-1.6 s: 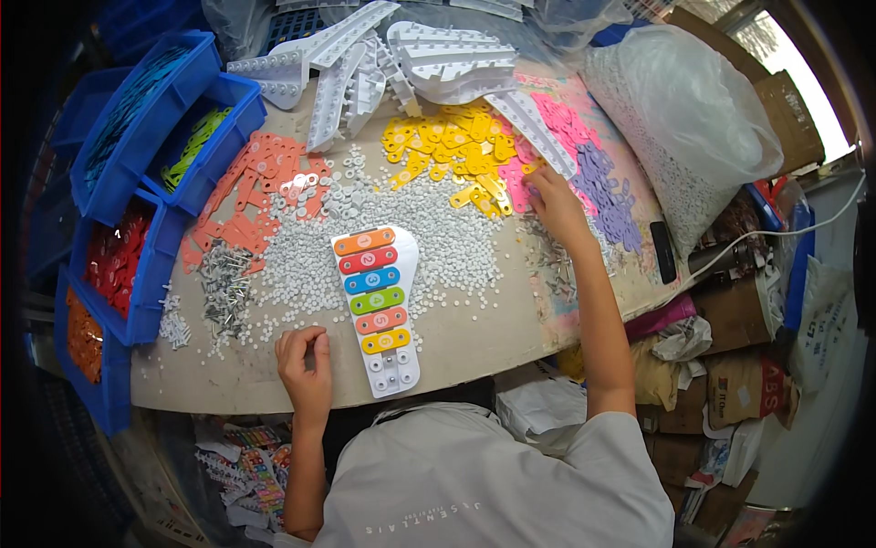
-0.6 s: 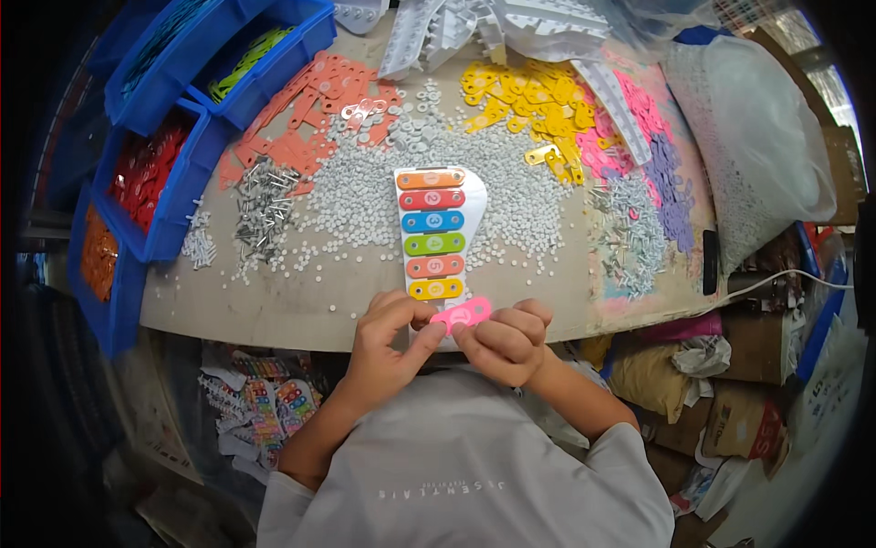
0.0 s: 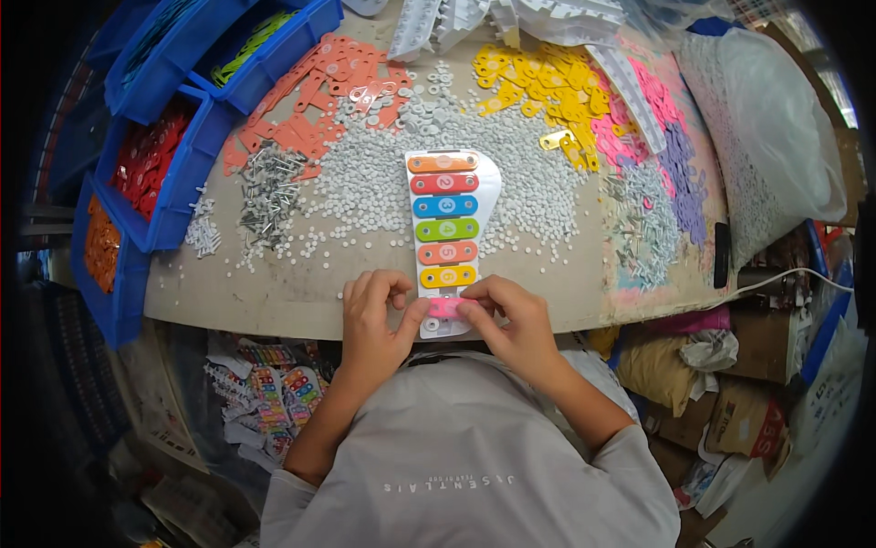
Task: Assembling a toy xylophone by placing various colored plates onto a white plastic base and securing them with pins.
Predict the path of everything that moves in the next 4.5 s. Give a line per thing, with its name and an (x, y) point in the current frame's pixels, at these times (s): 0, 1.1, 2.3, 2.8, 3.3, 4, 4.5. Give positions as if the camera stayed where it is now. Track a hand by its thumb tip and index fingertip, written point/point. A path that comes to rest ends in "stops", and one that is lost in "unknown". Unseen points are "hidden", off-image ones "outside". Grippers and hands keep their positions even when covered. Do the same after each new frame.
purple xylophone plate: hidden (694, 198) (613, 229) (472, 340) (444, 323) stops
left hand: (421, 303)/(405, 293) (386, 286)/(383, 286) (409, 301)/(413, 297) (447, 333)/(447, 340) (417, 312)/(400, 299) (383, 300)/(369, 288) (215, 246)/(212, 242)
right hand: (463, 308)/(469, 299) (691, 204)/(694, 194) (629, 234)/(632, 222) (492, 353)/(488, 323) (460, 327)/(466, 318) (514, 280)/(522, 291) (495, 281)/(508, 288)

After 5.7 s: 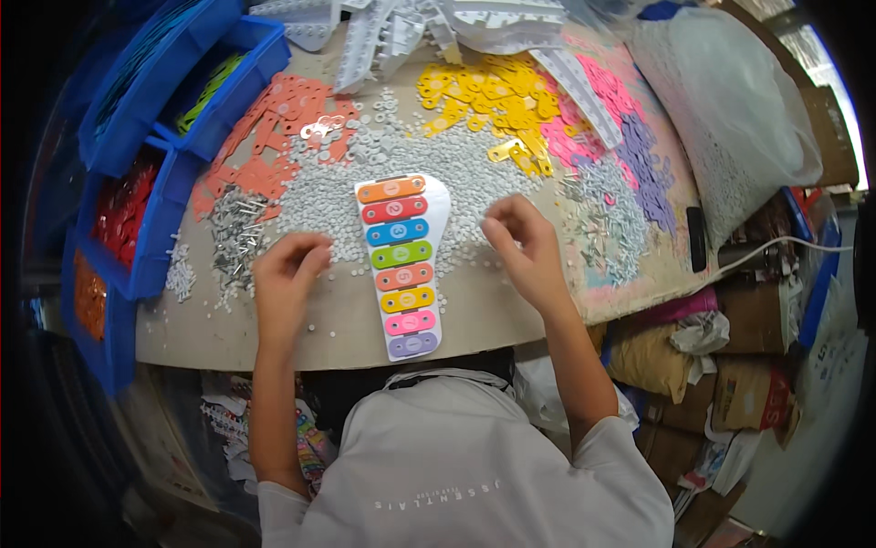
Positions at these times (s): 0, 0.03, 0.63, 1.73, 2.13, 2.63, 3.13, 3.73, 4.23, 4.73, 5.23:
white pin: (331, 244) (336, 235) (363, 192) (377, 192) (366, 195) stops
white pin: (485, 219) (472, 209) (414, 182) stops
white pin: hidden hidden hidden hidden hidden hidden (174, 256) (226, 260) (282, 264) (362, 214) (372, 215)
white pin: hidden hidden hidden hidden hidden hidden (627, 215) (422, 207) (410, 204) stops
left hand: (322, 247)/(326, 241) (327, 239)/(331, 232) (364, 187)/(367, 188) (385, 183)/(371, 194) (325, 240)/(321, 237) (181, 259)/(179, 254) (182, 256)/(180, 254) (261, 288)/(258, 281) (279, 274)/(278, 268) (357, 216)/(359, 207) (373, 204)/(360, 197)
right hand: (486, 223)/(489, 224) (475, 216)/(479, 218) (426, 179)/(435, 187) (420, 180)/(445, 191) (584, 185)/(588, 182) (614, 216)/(618, 213) (622, 214)/(625, 215) (439, 211)/(443, 206) (426, 204)/(429, 198) (415, 200)/(442, 189) (412, 200)/(435, 185)

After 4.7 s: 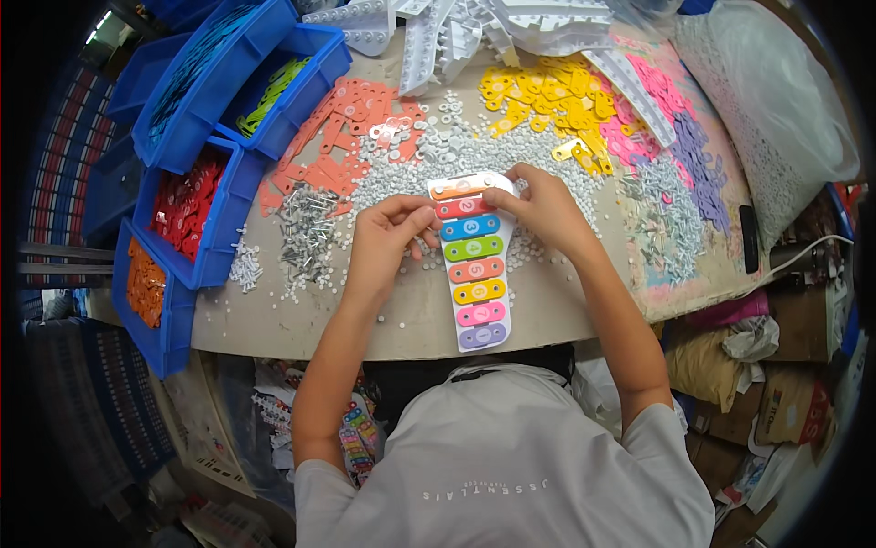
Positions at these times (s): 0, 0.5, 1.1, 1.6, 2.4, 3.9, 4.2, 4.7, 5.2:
white pin: hidden hidden hidden hidden hidden (420, 227) (448, 225) stops
white pin: hidden hidden hidden hidden (648, 187) (489, 223) stops
left hand: (430, 211)/(431, 203) (445, 199)/(432, 194) (449, 202)/(438, 200) (370, 259)/(369, 254) (286, 251)/(265, 233) (405, 229)/(410, 224) (442, 226)/(447, 225) (457, 220)/(439, 204) (451, 222)/(436, 199)
right hand: (485, 197)/(509, 188) (482, 197)/(502, 183) (476, 203)/(498, 185) (646, 184)/(647, 175) (646, 189)/(650, 187) (491, 225)/(508, 212) (488, 222)/(515, 187) (482, 222)/(495, 193) (491, 218)/(503, 183)

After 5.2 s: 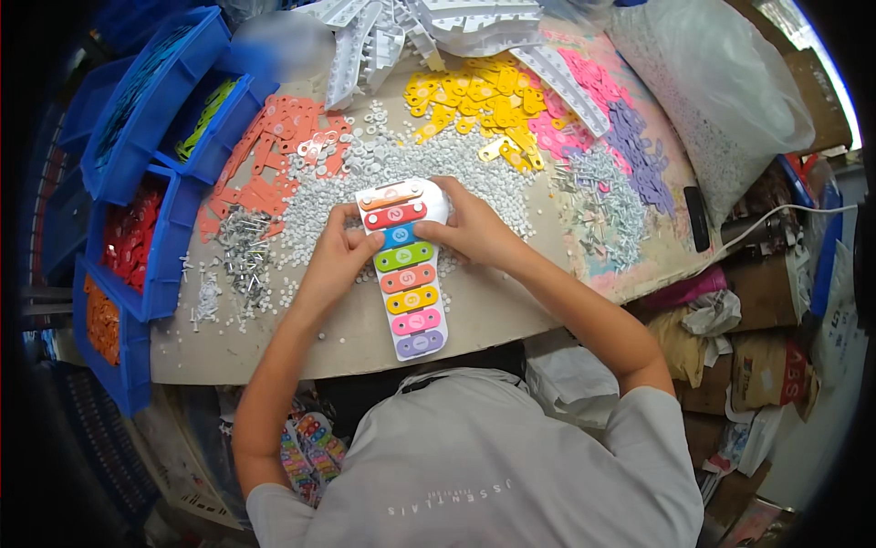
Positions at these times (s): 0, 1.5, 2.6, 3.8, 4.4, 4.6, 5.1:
white pin: hidden (303, 276) (387, 261) stops
white pin: hidden (454, 236) (425, 250) stops
white pin: hidden hidden hidden (186, 254) (203, 259) (293, 270) (388, 280)
white pin: hidden hidden hidden hidden (605, 191) (610, 193) (464, 257)
left hand: (381, 233)/(366, 211) (298, 274)/(302, 267) (394, 257)/(375, 231) (194, 251)/(194, 250) (211, 259)/(213, 259) (287, 269)/(291, 262) (384, 284)/(388, 282)
right hand: (420, 225)/(431, 188) (478, 240)/(478, 231) (432, 249)/(453, 251) (609, 197)/(612, 180) (609, 197)/(608, 193) (612, 196)/(613, 196) (477, 254)/(471, 259)

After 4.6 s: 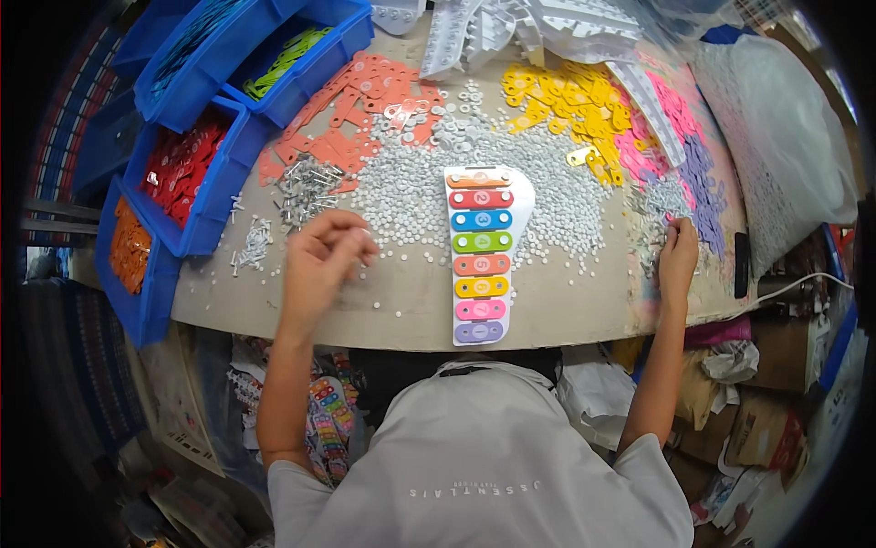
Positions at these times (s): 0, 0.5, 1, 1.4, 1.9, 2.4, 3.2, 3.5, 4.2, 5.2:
white pin: (367, 233) (463, 263) stops
white pin: (673, 223) (545, 256) (506, 263) stops
white pin: hidden hidden hidden hidden hidden hidden (245, 207) (416, 263) (463, 289) (464, 288)
white pin: hidden hidden hidden hidden hidden hidden (686, 246) (557, 267) (503, 287) (499, 286)
left hand: (356, 231)/(361, 224) (454, 266)/(457, 264) (464, 260)/(449, 237) (474, 263)/(461, 238) (490, 261)/(476, 232) (396, 228)/(391, 208) (256, 211)/(254, 211) (404, 274)/(407, 265) (457, 290)/(452, 270) (437, 267)/(431, 240)
right hand: (673, 226)/(673, 226) (550, 255)/(542, 259) (513, 263)/(513, 268) (508, 259)/(522, 258) (503, 261)/(508, 281) (590, 239)/(588, 247) (681, 245)/(683, 246) (563, 271)/(568, 266) (501, 291)/(514, 289) (535, 273)/(532, 267)

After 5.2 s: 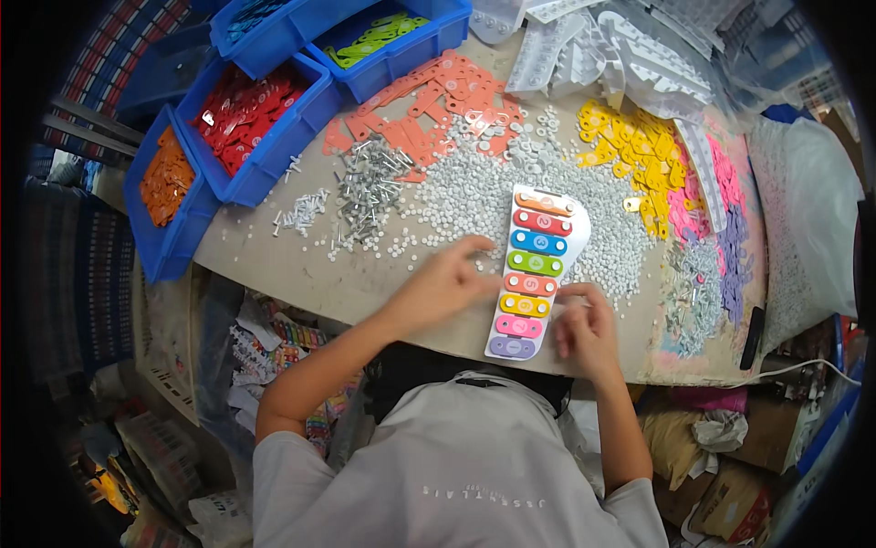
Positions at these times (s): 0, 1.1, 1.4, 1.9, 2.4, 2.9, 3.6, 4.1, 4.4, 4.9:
white pin: hidden (323, 161) (397, 243) (457, 281) (504, 321) stops
white pin: hidden hidden (709, 303) (720, 301) (601, 310) (551, 320) (532, 331) stops
left hand: (485, 275)/(484, 248) (321, 169)/(324, 166) (404, 241)/(396, 232) (447, 291)/(448, 281) (492, 318)/(498, 318) (498, 322)/(500, 321) (515, 328)/(517, 288) (505, 313)/(505, 285) (304, 215)/(300, 210) (302, 226)/(300, 226)
right hand: (573, 302)/(570, 296) (711, 307)/(719, 299) (707, 306)/(711, 300) (709, 306)/(715, 297) (605, 323)/(604, 312) (554, 330)/(563, 323) (529, 332)/(535, 332) (560, 323)/(555, 330) (696, 311)/(706, 296) (697, 303)/(698, 303)

